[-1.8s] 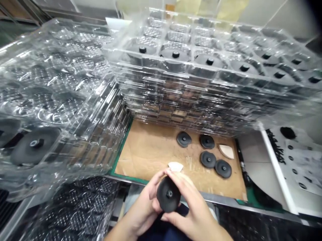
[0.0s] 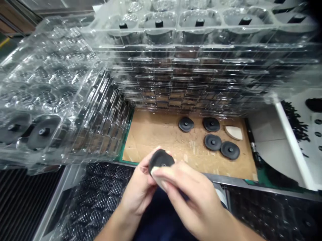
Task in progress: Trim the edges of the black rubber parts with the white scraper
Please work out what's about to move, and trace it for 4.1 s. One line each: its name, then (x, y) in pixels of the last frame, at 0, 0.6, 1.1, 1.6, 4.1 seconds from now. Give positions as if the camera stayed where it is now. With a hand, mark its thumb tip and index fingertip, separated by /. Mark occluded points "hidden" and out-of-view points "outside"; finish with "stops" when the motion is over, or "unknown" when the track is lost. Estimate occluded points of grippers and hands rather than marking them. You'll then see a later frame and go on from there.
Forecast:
black rubber disc: (161, 164) (167, 173) (169, 173) (167, 159) (178, 180)
white triangular scraper: (158, 178) (166, 155) (171, 141) (185, 163) hidden
left hand: (166, 174)/(165, 150) (161, 183)/(169, 152) (156, 185)/(170, 154) (157, 168)/(163, 143) (175, 169)/(180, 150)
right hand: (166, 174)/(151, 167) (178, 173)/(163, 168) (178, 147)/(167, 143) (184, 165)/(181, 156) (191, 161)/(170, 164)

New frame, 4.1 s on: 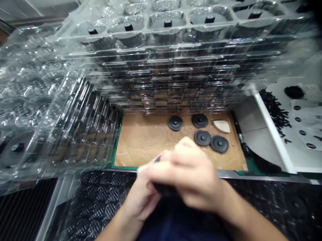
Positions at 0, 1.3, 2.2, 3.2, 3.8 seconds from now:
black rubber disc: (164, 182) (149, 164) (149, 156) (151, 168) (156, 165)
white triangular scraper: hidden (160, 168) (173, 155) (145, 161) (170, 166)
left hand: (158, 171)/(167, 151) (152, 173)/(147, 148) (144, 161)/(146, 141) (153, 163)/(151, 142) (159, 175)/(155, 147)
right hand: (169, 162)/(151, 168) (167, 175)/(156, 165) (171, 159)/(165, 154) (165, 167)/(152, 155) (176, 167)/(163, 161)

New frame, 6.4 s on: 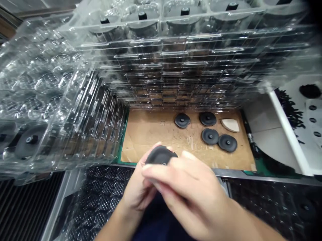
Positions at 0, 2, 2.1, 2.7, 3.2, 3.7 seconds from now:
black rubber disc: hidden (165, 180) (165, 169) (156, 162) (159, 166) (162, 169)
white triangular scraper: (153, 181) (153, 150) (153, 150) (153, 181) (186, 152) (169, 145)
right hand: (167, 175)/(151, 167) (165, 164)/(148, 166) (168, 156)/(153, 157) (160, 180)/(147, 176) (191, 154)/(181, 148) (177, 149)/(171, 141)

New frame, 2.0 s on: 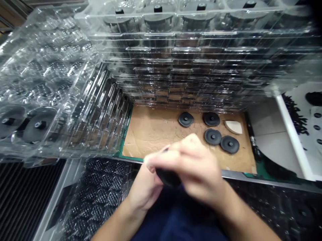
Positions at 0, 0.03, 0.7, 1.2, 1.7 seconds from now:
black rubber disc: (169, 174) (169, 164) (160, 157) (164, 160) (168, 163)
white triangular scraper: (160, 144) (160, 144) (159, 173) (190, 149) (172, 143)
left hand: (170, 172)/(172, 152) (170, 172)/(172, 152) (166, 169)/(160, 143) (166, 170)/(166, 143) (151, 160)/(176, 149)
right hand: (171, 158)/(155, 159) (174, 150)/(159, 150) (166, 173)/(153, 169) (195, 151)/(186, 145) (179, 147)/(174, 140)

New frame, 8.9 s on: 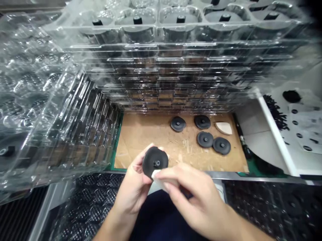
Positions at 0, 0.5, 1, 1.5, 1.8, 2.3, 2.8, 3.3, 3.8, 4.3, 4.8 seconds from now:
black rubber disc: (155, 163) (173, 173) (163, 163) (157, 155) (157, 155) (160, 154) (163, 162) (161, 159) (154, 150) (158, 164) (153, 151)
white triangular scraper: (158, 177) (177, 161) (167, 151) (178, 160) (183, 146) (153, 168) (179, 170) (168, 174) (175, 169) (182, 164) (192, 157)
left hand: (162, 173)/(157, 145) (166, 186)/(168, 152) unknown
right hand: (161, 174)/(149, 169) (188, 175)/(173, 174) (180, 159)/(165, 158) (176, 163)/(175, 155) (182, 148)/(178, 141) (167, 169)/(152, 158) (181, 174)/(169, 170) (179, 171)/(167, 162) (178, 168)/(173, 163) (157, 184)/(149, 192) (189, 158)/(183, 150)

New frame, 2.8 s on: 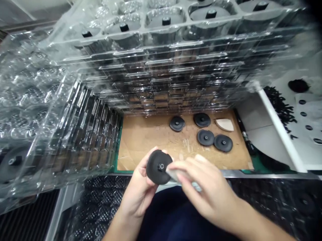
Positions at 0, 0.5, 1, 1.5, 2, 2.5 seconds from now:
black rubber disc: (160, 167) (158, 163) (153, 154) (154, 169) (148, 157) (159, 160)
white triangular scraper: (174, 174) (162, 179) (176, 171) (181, 167) (189, 160) (155, 166)
left hand: (163, 177)/(156, 150) (158, 167)/(152, 146) (145, 156)/(149, 141) (150, 181)/(146, 148) (146, 168)/(146, 141) (159, 172)/(160, 145)
right hand: (177, 178)/(165, 174) (174, 175)/(162, 166) (178, 170)/(173, 165) (154, 189)/(147, 196) (186, 161)/(180, 153) (168, 176)/(154, 168)

